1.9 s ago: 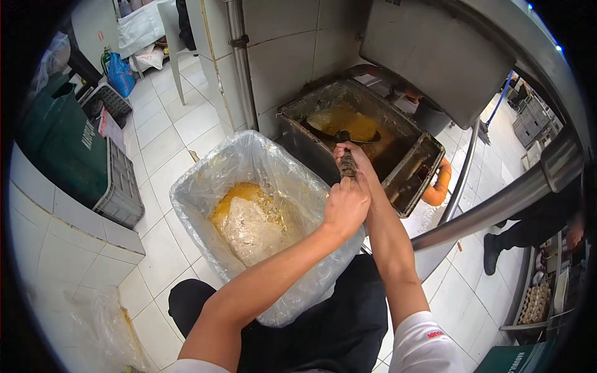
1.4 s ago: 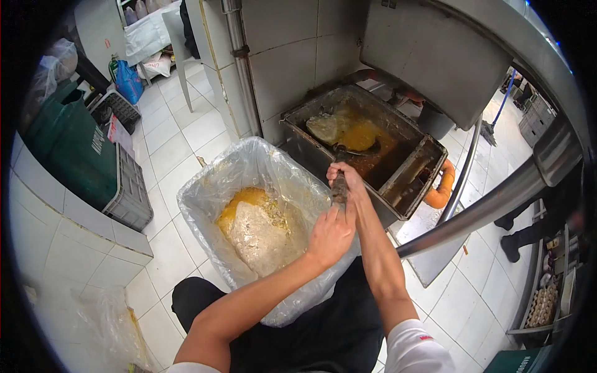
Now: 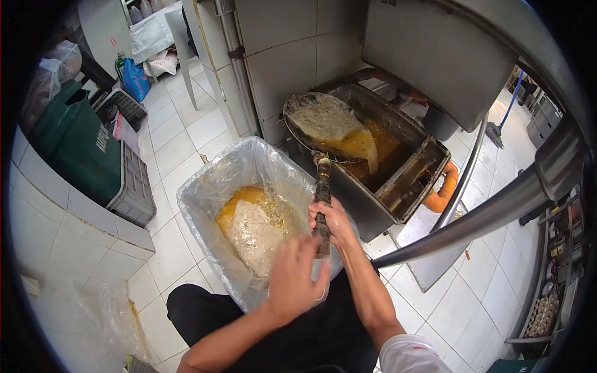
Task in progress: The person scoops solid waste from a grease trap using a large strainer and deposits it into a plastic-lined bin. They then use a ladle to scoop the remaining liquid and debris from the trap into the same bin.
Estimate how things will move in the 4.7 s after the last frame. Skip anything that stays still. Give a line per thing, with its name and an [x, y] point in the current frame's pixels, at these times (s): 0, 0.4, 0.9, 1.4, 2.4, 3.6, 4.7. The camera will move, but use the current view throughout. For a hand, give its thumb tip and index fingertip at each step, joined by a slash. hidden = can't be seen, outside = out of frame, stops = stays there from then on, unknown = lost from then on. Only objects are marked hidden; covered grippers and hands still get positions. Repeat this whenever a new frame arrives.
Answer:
large long-handled metal strainer: [326, 138] [331, 142] [335, 138] [273, 171] [250, 214] [256, 201] [287, 199]
left hand: [325, 259]/[318, 236] [349, 178]/[346, 192] [363, 190]/[361, 198] [340, 234]/[339, 242] [314, 243]/[321, 246] [333, 250]/[343, 259] [225, 166]/[225, 173]
right hand: [312, 205]/[315, 199] [327, 207]/[328, 206] [345, 220]/[346, 210] [333, 279]/[328, 258] [324, 285]/[323, 260] [339, 290]/[337, 282] [351, 307]/[349, 298]

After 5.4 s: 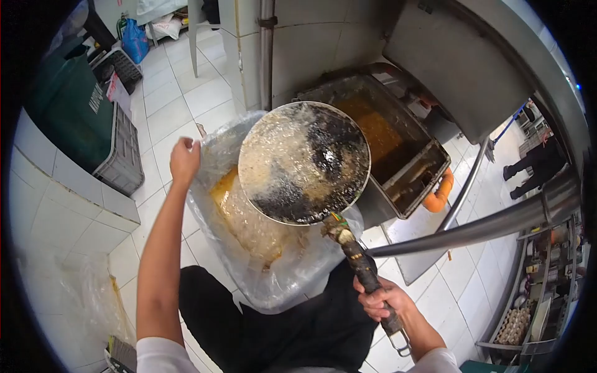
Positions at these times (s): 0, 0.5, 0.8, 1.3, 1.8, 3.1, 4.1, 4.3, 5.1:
large long-handled metal strainer: [310, 177] [312, 159] [342, 118] [383, 120] [383, 131] [376, 135] [382, 152] [382, 154] [379, 170]
left hand: [198, 141]/[191, 141] [210, 180]/[205, 164] stops
right hand: [370, 300]/[364, 291] [335, 291]/[336, 280] [351, 233]/[351, 224] [381, 180]/[381, 184] [401, 170]/[404, 168] [399, 179]/[400, 182] [391, 194]/[393, 194] stops

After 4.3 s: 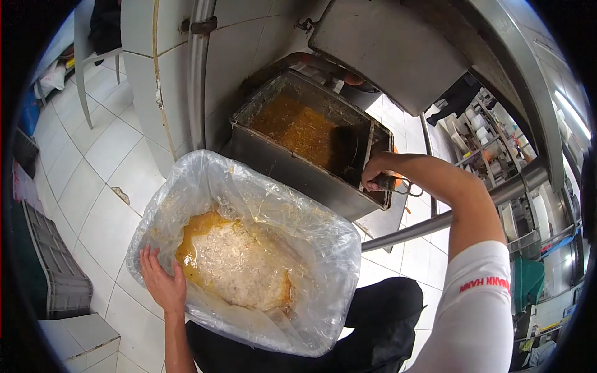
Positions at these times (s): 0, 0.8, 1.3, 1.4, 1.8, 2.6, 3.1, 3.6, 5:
large long-handled metal strainer: [347, 152] [354, 169] [349, 159] [349, 160] [348, 159] [338, 158] [332, 156] [325, 156] [317, 154]
right hand: [368, 190]/[371, 188] [376, 193]/[379, 188] [382, 177]/[380, 171] [383, 176]/[379, 169] [381, 173]/[377, 166] [374, 169]/[365, 160] [367, 164]/[358, 157] [358, 163]/[351, 158] [342, 171]/[343, 174]

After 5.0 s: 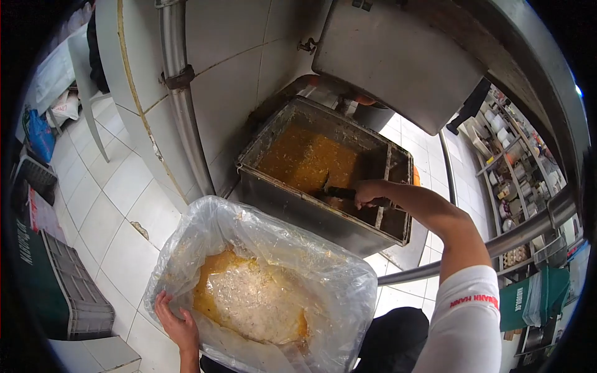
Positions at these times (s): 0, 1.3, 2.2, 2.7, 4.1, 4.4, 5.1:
large long-handled metal strainer: [330, 190] [330, 194] [335, 198] [326, 189] [327, 180] [329, 179] [327, 175]
left hand: [180, 313]/[169, 298] [274, 301]/[267, 288] [379, 185]/[380, 191] [384, 193]/[379, 198] [393, 215]/[378, 222] [395, 220]/[378, 226] [391, 233]/[373, 236]
right hand: [357, 207]/[358, 209] [345, 209]/[352, 208] [326, 202]/[331, 203] [327, 198]/[334, 201] [336, 200]/[344, 205] stops

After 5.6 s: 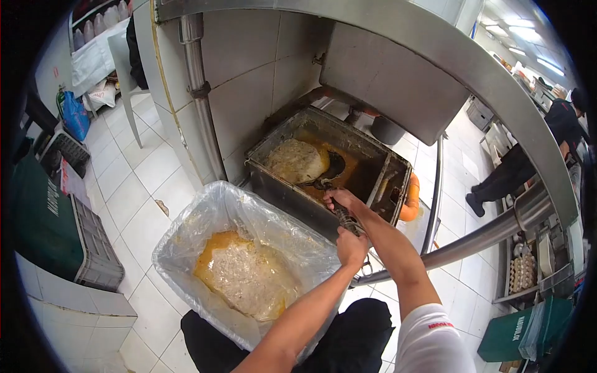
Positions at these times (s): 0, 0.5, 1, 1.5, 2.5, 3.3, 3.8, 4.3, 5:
large long-handled metal strainer: [310, 170] [311, 168] [309, 167] [315, 171] [268, 266] [249, 305] [239, 301] [241, 292] [243, 275]
left hand: [361, 233]/[346, 231] [358, 243]/[344, 240] [353, 259]/[340, 253] [359, 277]/[346, 270] outside/[336, 372] [354, 358]/[343, 357] [349, 343]/[342, 337] [380, 342]/[372, 335] [384, 357]/[377, 351]
right hand: [325, 194]/[327, 197] [325, 198]/[329, 201] [324, 207]/[328, 210] [331, 220]/[335, 218] [311, 347]/[311, 338] [295, 335]/[295, 330] [289, 325]/[294, 321] [317, 329]/[317, 315] [320, 329]/[326, 320]

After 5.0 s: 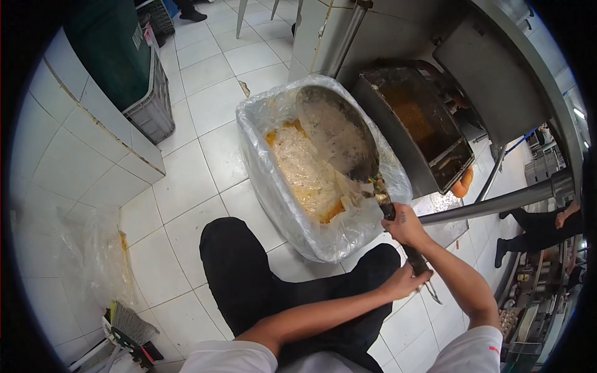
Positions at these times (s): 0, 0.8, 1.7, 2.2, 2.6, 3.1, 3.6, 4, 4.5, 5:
large long-handled metal strainer: [342, 142] [331, 150] [331, 147] [341, 146] [340, 145] [339, 140] [338, 142] [338, 138] [341, 141] [353, 133]
left hand: [427, 275]/[417, 272] [335, 224]/[322, 213] [255, 107]/[252, 102] [268, 109]/[265, 102] [268, 113]/[265, 105] [268, 117]/[264, 106] stops
right hand: [384, 222]/[390, 217] [369, 230]/[373, 221] [375, 226]/[379, 217] [389, 226]/[393, 222] [390, 221]/[391, 217] [387, 218]/[389, 214] stops

